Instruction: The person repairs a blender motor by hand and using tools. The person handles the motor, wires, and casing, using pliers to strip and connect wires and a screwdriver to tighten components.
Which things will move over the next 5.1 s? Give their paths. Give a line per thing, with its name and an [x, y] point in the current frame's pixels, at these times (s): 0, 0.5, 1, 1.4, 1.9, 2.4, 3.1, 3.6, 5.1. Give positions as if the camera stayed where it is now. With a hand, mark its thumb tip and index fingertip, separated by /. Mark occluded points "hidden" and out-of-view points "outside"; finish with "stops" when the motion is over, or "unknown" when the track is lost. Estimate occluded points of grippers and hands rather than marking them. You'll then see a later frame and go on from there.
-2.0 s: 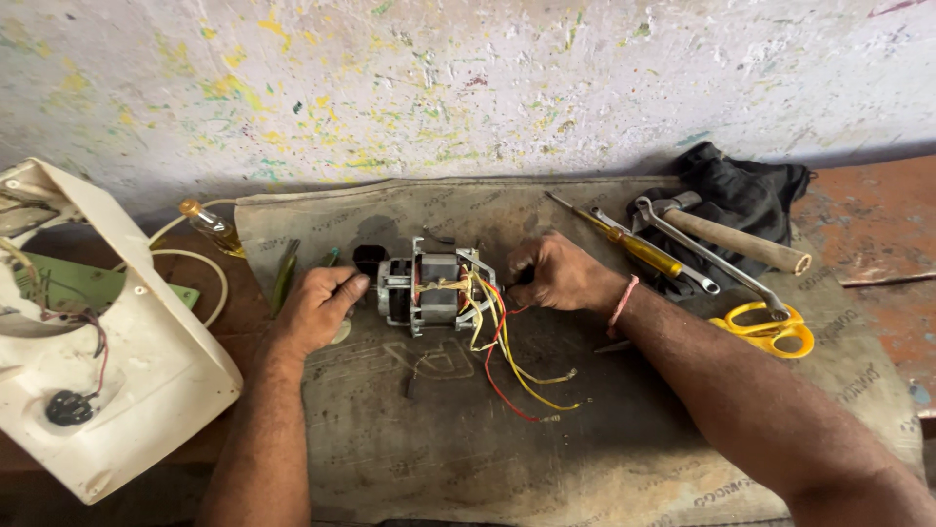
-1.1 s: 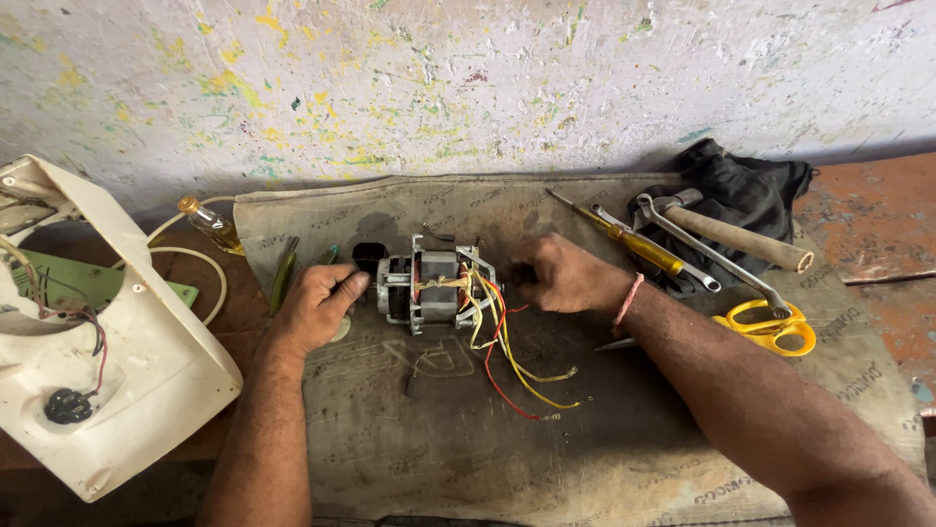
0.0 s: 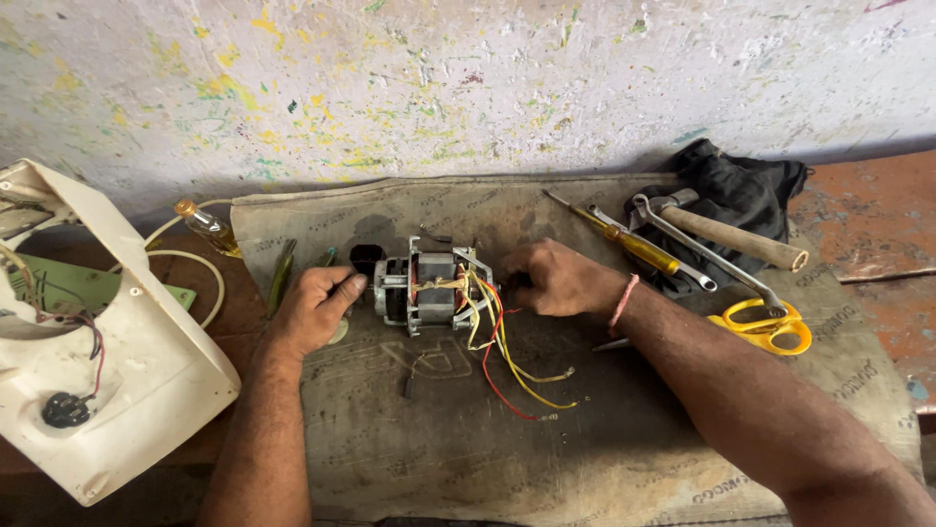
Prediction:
long steel ring spanner: [709, 253] [709, 253] [709, 253] [709, 253] [709, 253] [709, 253] [709, 253] [709, 253] [689, 260]
hammer with wooden handle: [724, 233] [724, 233] [724, 233] [724, 233] [724, 233] [724, 233] [724, 233] [724, 233] [770, 246]
left hand: [365, 278]/[350, 300] [364, 277]/[347, 303] [365, 279]/[345, 304] [365, 278]/[345, 303] [364, 283]/[355, 297] [367, 297]/[365, 285] [365, 295]/[358, 288] [357, 271]/[359, 282] [324, 251]/[338, 267]
right hand: [521, 297]/[506, 283] [512, 301]/[510, 277] [510, 296]/[499, 285] [508, 299]/[503, 286] [514, 294]/[504, 284] [508, 307]/[503, 282] [507, 306]/[504, 285] [510, 295]/[501, 283] [644, 234]/[655, 224]

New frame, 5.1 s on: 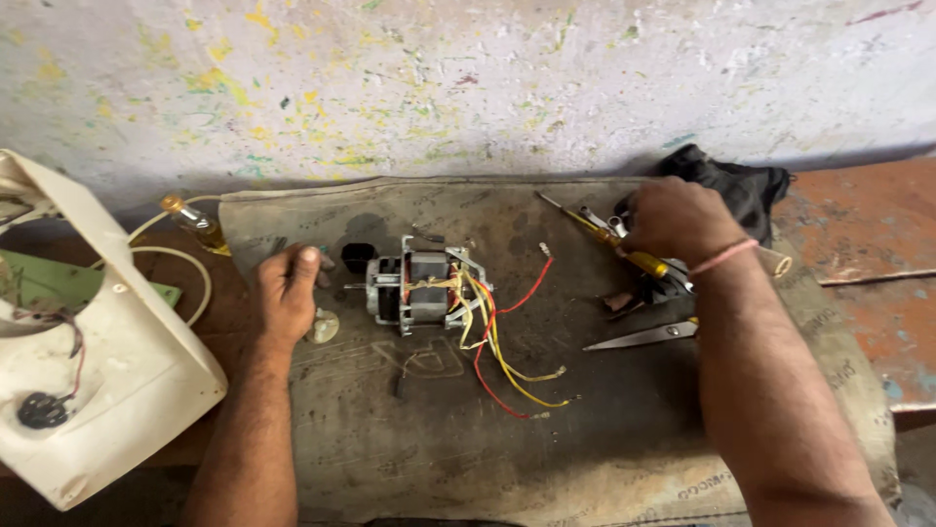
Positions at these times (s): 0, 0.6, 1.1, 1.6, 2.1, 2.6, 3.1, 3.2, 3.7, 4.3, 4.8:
blender motor with coloured wires: [424, 287] [424, 287] [424, 287] [424, 287] [424, 287] [424, 287] [436, 309] [430, 301] [439, 297] stops
long steel ring spanner: [679, 265] hidden hidden hidden [652, 219] [526, 210] [577, 257] [573, 250] [563, 265] [577, 318] [565, 358]
hammer with wooden handle: [760, 256] [738, 265] [720, 268] [750, 307] stops
left hand: [312, 249]/[326, 265] [316, 249]/[326, 266] [318, 247]/[324, 263] [355, 259]/[349, 274] [567, 301]/[570, 247] [514, 258]/[526, 256] [460, 306]/[442, 225] [439, 344]/[433, 239] [439, 338]/[429, 252] stops
right hand: [635, 238]/[645, 228] [620, 223]/[625, 219] [595, 219]/[607, 214] [619, 197]/[618, 188] [708, 131]/[728, 150] [561, 188]/[563, 152] [543, 268]/[541, 262] [543, 268]/[550, 272] [531, 281]/[532, 283] [548, 328]/[535, 315] [558, 351]/[537, 344]

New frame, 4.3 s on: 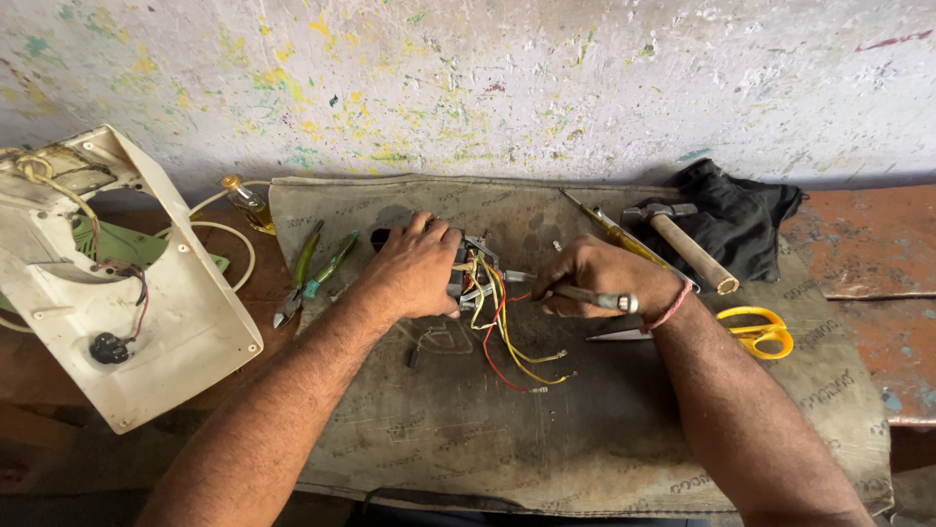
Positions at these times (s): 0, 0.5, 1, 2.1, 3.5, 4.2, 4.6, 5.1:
long steel ring spanner: [573, 293] [562, 328] [568, 258] [534, 212] [566, 239] [555, 216] [554, 217] [708, 180]
left hand: [451, 316]/[448, 237] [451, 315]/[447, 239] [452, 314]/[447, 240] [456, 313]/[452, 239] [450, 316]/[448, 240] [452, 314]/[448, 240] [454, 316]/[450, 238] [382, 234]/[370, 215]
right hand: [551, 309]/[541, 298] [559, 330]/[541, 324] [541, 284]/[541, 286] [523, 208]/[523, 240] [537, 256]/[540, 274] [530, 236]/[543, 260] [533, 234]/[544, 259] [670, 156]/[658, 161]

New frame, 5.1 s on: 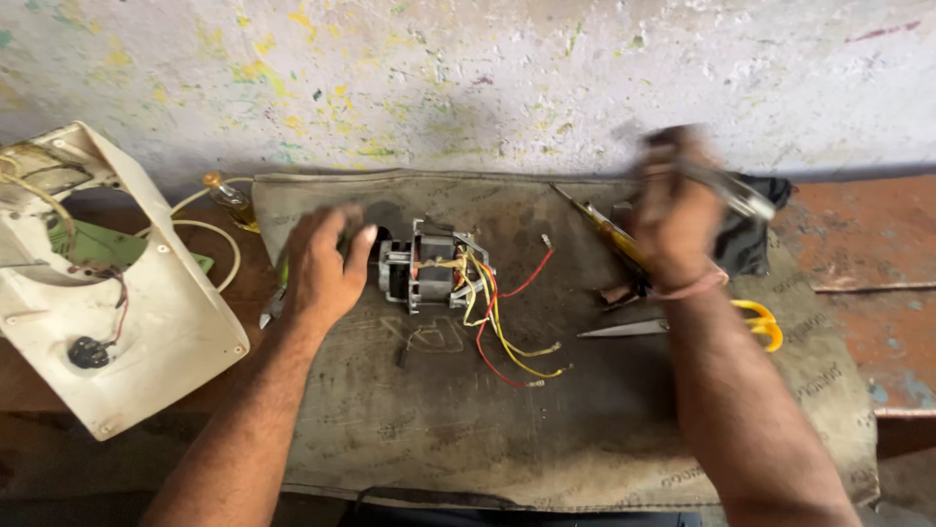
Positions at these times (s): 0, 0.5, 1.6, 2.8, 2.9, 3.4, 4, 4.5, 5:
long steel ring spanner: [705, 176] [723, 203] [709, 223] stops
dark bottle cap: [379, 239] [379, 239] [379, 239] [379, 239] [379, 239] [366, 235] [190, 135] hidden hidden
left hand: [372, 229]/[359, 210] [373, 269]/[373, 258] [371, 258]/[369, 245] [364, 275]/[361, 248] [346, 272]/[350, 241] [362, 248]/[381, 221] [200, 138]/[188, 103] [200, 143]/[152, 126] [234, 164]/[181, 154]
right hand: [666, 150]/[653, 155] [734, 208]/[757, 196] [521, 267]/[509, 233] [502, 285]/[500, 255] [502, 284]/[500, 254] [502, 284]/[500, 257] [501, 282]/[502, 259] [498, 285]/[494, 256] [497, 287]/[492, 258]

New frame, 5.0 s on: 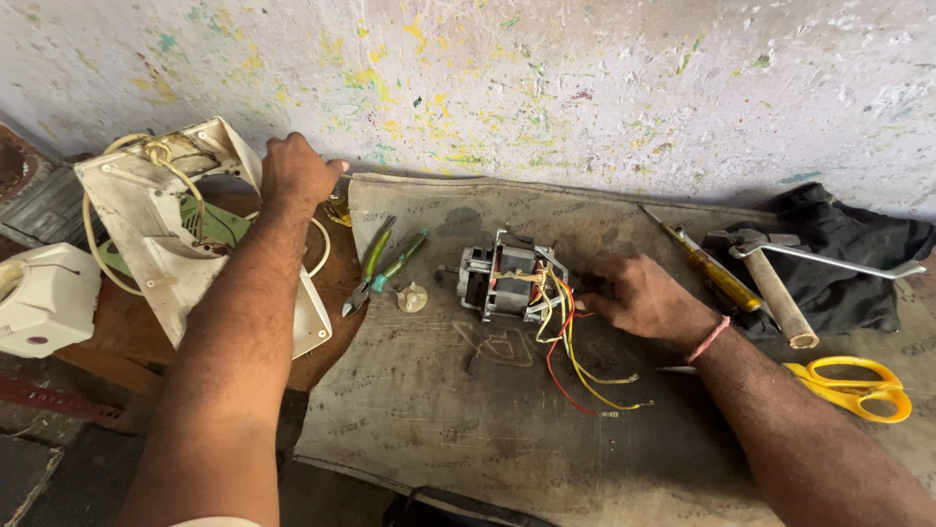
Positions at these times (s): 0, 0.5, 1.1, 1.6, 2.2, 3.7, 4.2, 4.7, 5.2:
blender motor with coloured wires: [512, 281] [513, 282] [511, 284] [508, 282] [517, 282] [519, 283] [523, 307] [523, 325] [573, 319]
small black wire sleeve: [471, 362] [471, 362] [471, 362] [471, 362] hidden [610, 263] [615, 262] [622, 255] [648, 241]
left hand: [343, 167]/[301, 155] [340, 177]/[299, 159] [341, 181]/[304, 165] [343, 181]/[303, 162] [491, 363]/[470, 348] [525, 286]/[518, 260] [526, 330]/[511, 278] [533, 349]/[511, 291] [604, 329]/[562, 287]
right hand: [580, 305]/[578, 275] [580, 306]/[578, 277] [579, 309]/[576, 281] [580, 304]/[579, 278] [597, 288]/[594, 259] [627, 272]/[629, 261] [632, 270]/[634, 258] [639, 264]/[642, 251] [660, 249]/[664, 241]

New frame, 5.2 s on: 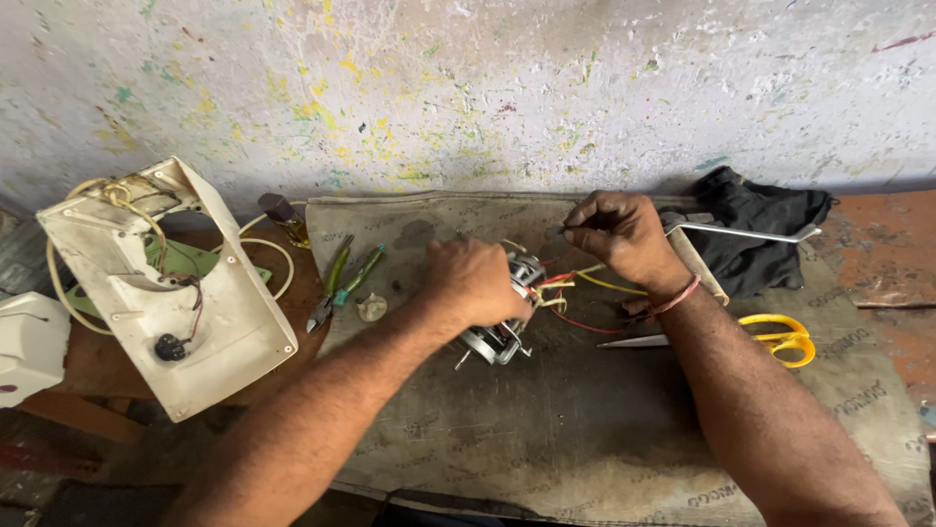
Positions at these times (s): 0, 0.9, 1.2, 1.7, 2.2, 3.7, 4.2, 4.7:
small black wire sleeve: [560, 231] [562, 219] [566, 215] [550, 233] [532, 233] hidden hidden hidden
left hand: [527, 313]/[489, 280] [521, 246]/[521, 233] [544, 264]/[548, 246] [526, 230]/[531, 219] [526, 237]/[533, 227] [526, 239]/[537, 231] stops
right hand: [571, 238]/[573, 229] [577, 233]/[577, 223] [580, 227]/[581, 219] [563, 244]/[560, 235] [552, 244]/[544, 229] [538, 275]/[528, 258] [538, 278]/[522, 255] [542, 263]/[533, 254]

